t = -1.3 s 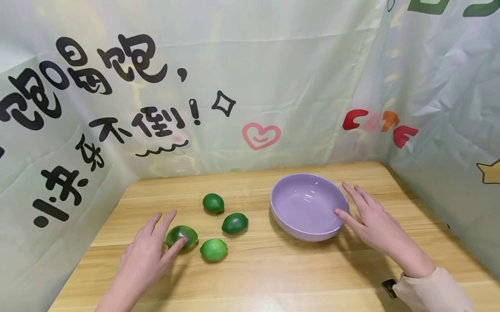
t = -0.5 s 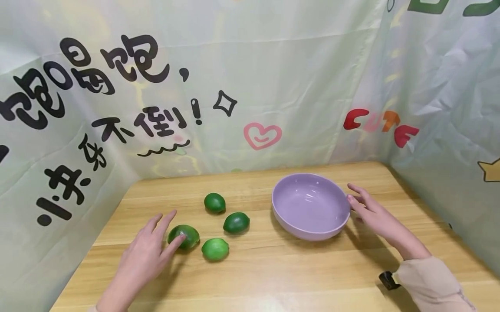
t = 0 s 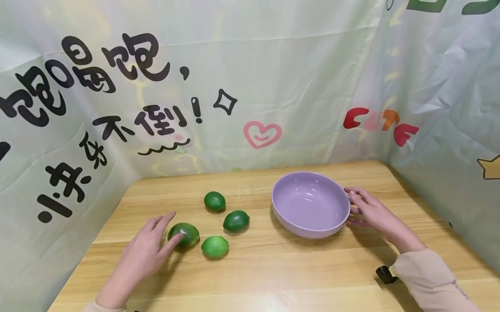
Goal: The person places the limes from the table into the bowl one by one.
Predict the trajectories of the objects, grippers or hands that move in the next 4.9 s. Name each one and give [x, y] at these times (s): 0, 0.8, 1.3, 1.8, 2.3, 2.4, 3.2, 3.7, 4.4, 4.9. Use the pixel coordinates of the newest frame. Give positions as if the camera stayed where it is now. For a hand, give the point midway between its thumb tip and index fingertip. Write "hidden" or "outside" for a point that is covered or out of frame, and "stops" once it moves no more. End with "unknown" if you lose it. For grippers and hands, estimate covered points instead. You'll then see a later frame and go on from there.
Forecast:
large olive-green lime: [184, 236] [184, 236] [184, 236] [185, 236] [185, 236] [185, 236] [185, 235] [185, 233] [183, 226] [185, 220]
left hand: [182, 225] [185, 229] [187, 230] [189, 232] [190, 234] [190, 235] [190, 235] [189, 232] [188, 227] [190, 221]

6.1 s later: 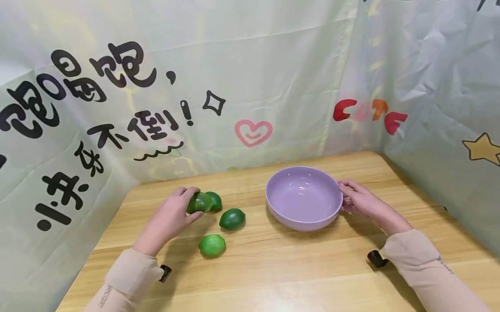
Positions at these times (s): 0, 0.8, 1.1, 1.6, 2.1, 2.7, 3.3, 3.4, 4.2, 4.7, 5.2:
large olive-green lime: [198, 204] [214, 197] [219, 194] [232, 189] [242, 187] [259, 185] [278, 183] [281, 184] [294, 188] [297, 197] [299, 204]
left hand: [204, 203] [219, 196] [225, 193] [238, 189] [249, 186] [266, 186] [285, 183] [288, 183] [301, 190] [303, 198] [305, 205]

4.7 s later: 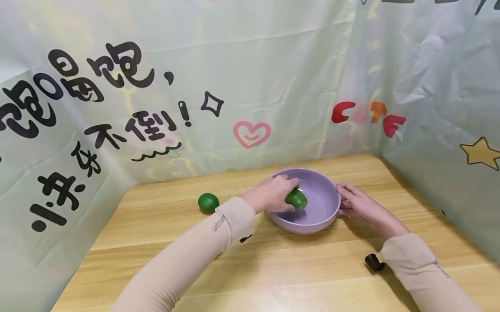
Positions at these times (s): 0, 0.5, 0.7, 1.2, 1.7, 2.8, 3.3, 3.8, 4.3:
left hand: [301, 200] [303, 207] [302, 210] [302, 211] [301, 209] [282, 188] [264, 183] [245, 185] [231, 190]

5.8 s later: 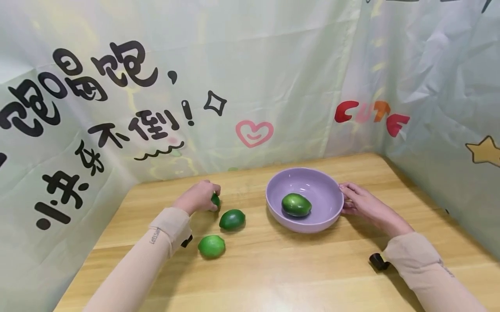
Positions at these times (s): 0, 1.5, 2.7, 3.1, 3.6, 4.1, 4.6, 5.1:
dark green lime: [212, 201] [212, 201] [211, 200] [211, 200] [211, 200] [213, 199] [215, 194] [220, 185]
left hand: [220, 204] [221, 205] [219, 204] [219, 204] [220, 204] [221, 203] [224, 197] [229, 188]

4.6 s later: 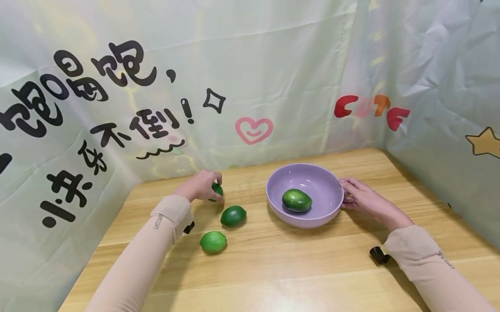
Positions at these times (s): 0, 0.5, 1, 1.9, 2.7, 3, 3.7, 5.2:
dark green lime: [216, 191] [220, 182] [227, 177] [247, 169] [272, 167] [277, 168] [296, 174] [310, 187]
left hand: [224, 194] [229, 186] [236, 181] [257, 173] [281, 172] [287, 172] [306, 178] [320, 191]

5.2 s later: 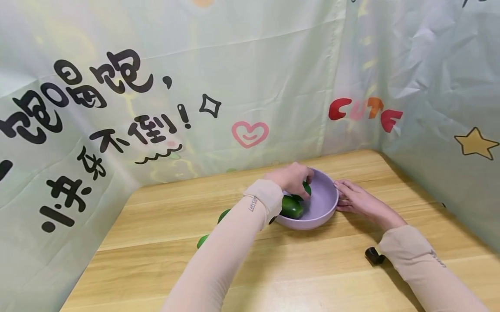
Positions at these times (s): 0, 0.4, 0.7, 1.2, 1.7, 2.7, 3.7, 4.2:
dark green lime: [305, 189] [305, 195] [304, 197] stops
left hand: [314, 193] [315, 199] [313, 200] [313, 195] [302, 188] [275, 177] [249, 198] [238, 210]

